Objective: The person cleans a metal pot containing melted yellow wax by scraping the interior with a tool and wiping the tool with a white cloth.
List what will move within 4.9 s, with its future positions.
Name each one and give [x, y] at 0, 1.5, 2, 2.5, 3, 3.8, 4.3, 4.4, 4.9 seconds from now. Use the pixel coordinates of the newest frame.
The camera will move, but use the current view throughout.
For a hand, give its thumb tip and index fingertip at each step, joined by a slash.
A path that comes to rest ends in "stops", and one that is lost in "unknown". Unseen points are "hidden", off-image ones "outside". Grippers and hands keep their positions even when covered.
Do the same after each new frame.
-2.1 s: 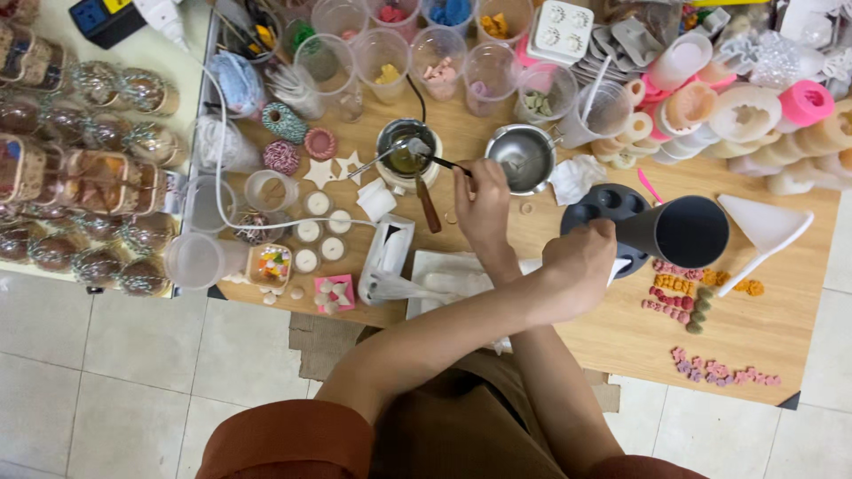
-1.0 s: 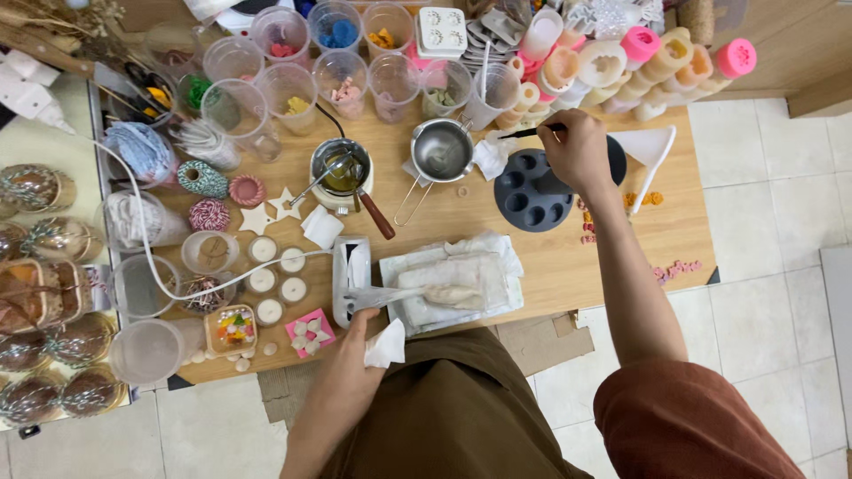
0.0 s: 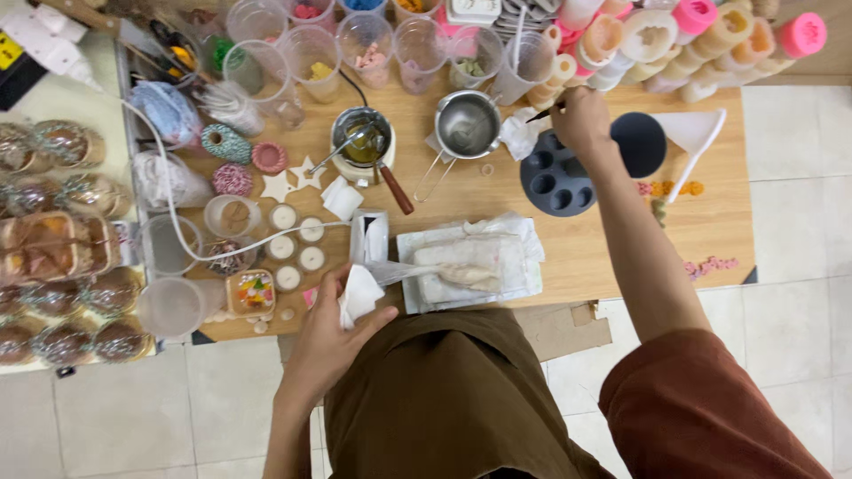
black-handled metal spatula: [539, 116] [389, 118] [387, 120] [394, 128] [371, 135] [421, 139] [418, 141] [417, 141] [419, 134]
folded white cloth: [358, 295] [293, 229] [291, 229] [294, 234] [294, 239] stops
left hand: [389, 307]/[353, 267] [283, 227]/[288, 228] [281, 227]/[287, 224] [283, 231]/[285, 226] [282, 237]/[286, 236] [288, 237]/[292, 238] [289, 238]/[294, 236] [286, 236]/[291, 231] [287, 239]/[288, 231]
right hand: [553, 105]/[558, 102] [398, 112]/[398, 107] [397, 111]/[396, 107] [404, 121]/[407, 116] [395, 138]/[391, 135] [448, 151]/[446, 153] [441, 143]/[443, 144] stops

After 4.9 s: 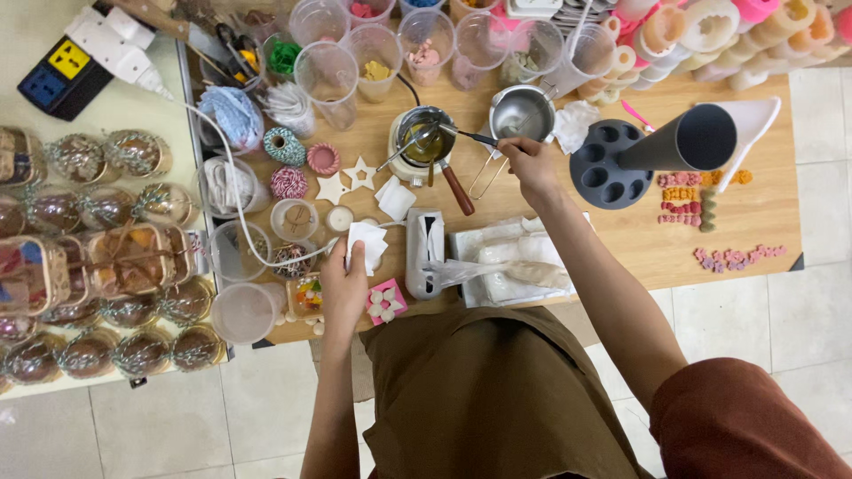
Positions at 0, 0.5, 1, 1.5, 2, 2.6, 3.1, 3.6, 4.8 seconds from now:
black-handled metal spatula: [474, 136] [591, 149] [567, 135] [559, 134] [551, 154] [567, 152] [556, 162] [544, 167] [544, 167]
folded white cloth: [366, 246] [367, 254] [380, 261] [385, 261] [386, 249] [375, 256] [369, 251] [347, 213] [358, 176]
left hand: [359, 242]/[356, 234] [362, 251]/[362, 249] [376, 257]/[374, 252] [382, 257]/[381, 256] [384, 245]/[371, 243] [372, 253]/[363, 250] [364, 248]/[353, 246] [343, 217]/[330, 222] [353, 162]/[361, 177]
right hand: [502, 145]/[497, 147] [597, 169]/[593, 173] [571, 148]/[570, 155] [564, 148]/[564, 153] [574, 177]/[566, 177] [580, 171]/[578, 169] [556, 180]/[562, 177] [548, 169]/[554, 168] [535, 214]/[535, 210]

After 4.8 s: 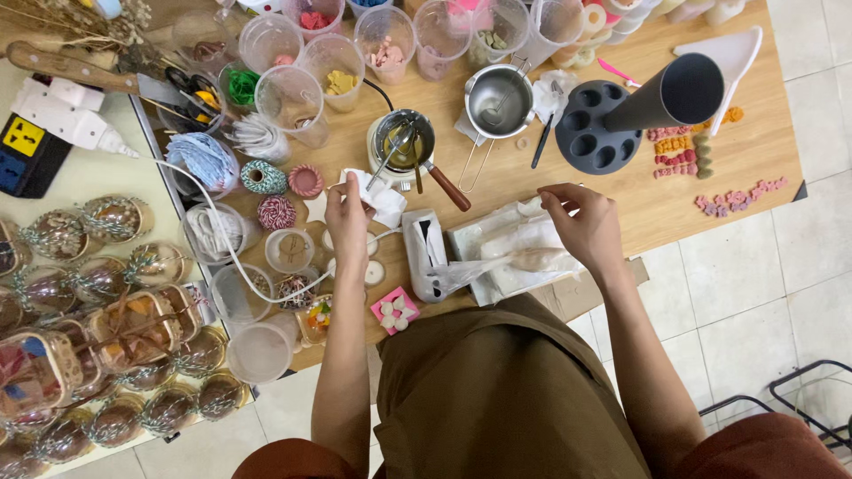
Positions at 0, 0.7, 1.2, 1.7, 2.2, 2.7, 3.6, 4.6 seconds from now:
folded white cloth: [357, 189] [374, 177] [377, 174] [376, 174] [376, 169] [387, 159] [366, 163] [381, 164]
thin wooden stick: [417, 174] [417, 174] [427, 152] [436, 159] [444, 156] [457, 146] [469, 138] [433, 125]
metal spoon: [386, 158] [408, 142] [400, 141] [403, 138] [402, 142] [412, 139] [397, 134] [409, 146]
left hand: [348, 177]/[360, 189] [376, 173]/[362, 176] [373, 167]/[365, 175] [376, 168]/[365, 171] [375, 170]/[368, 172] [381, 171]/[377, 167] [365, 153]/[357, 166] [380, 157]/[367, 160]
right hand: [546, 197]/[544, 191] [538, 141]/[564, 134] [422, 163]/[407, 181] [438, 164]/[427, 176] [453, 180]/[453, 197] [473, 165]/[482, 169] [484, 158]/[493, 164] [453, 120]/[448, 116]

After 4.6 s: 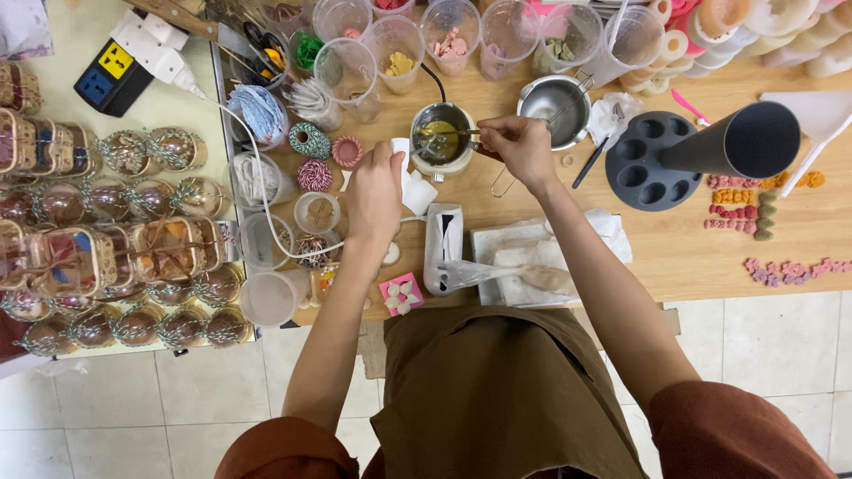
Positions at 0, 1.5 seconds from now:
thin wooden stick: [459, 132] [484, 124]
right hand: [485, 130]/[482, 125] [503, 130]/[505, 116]

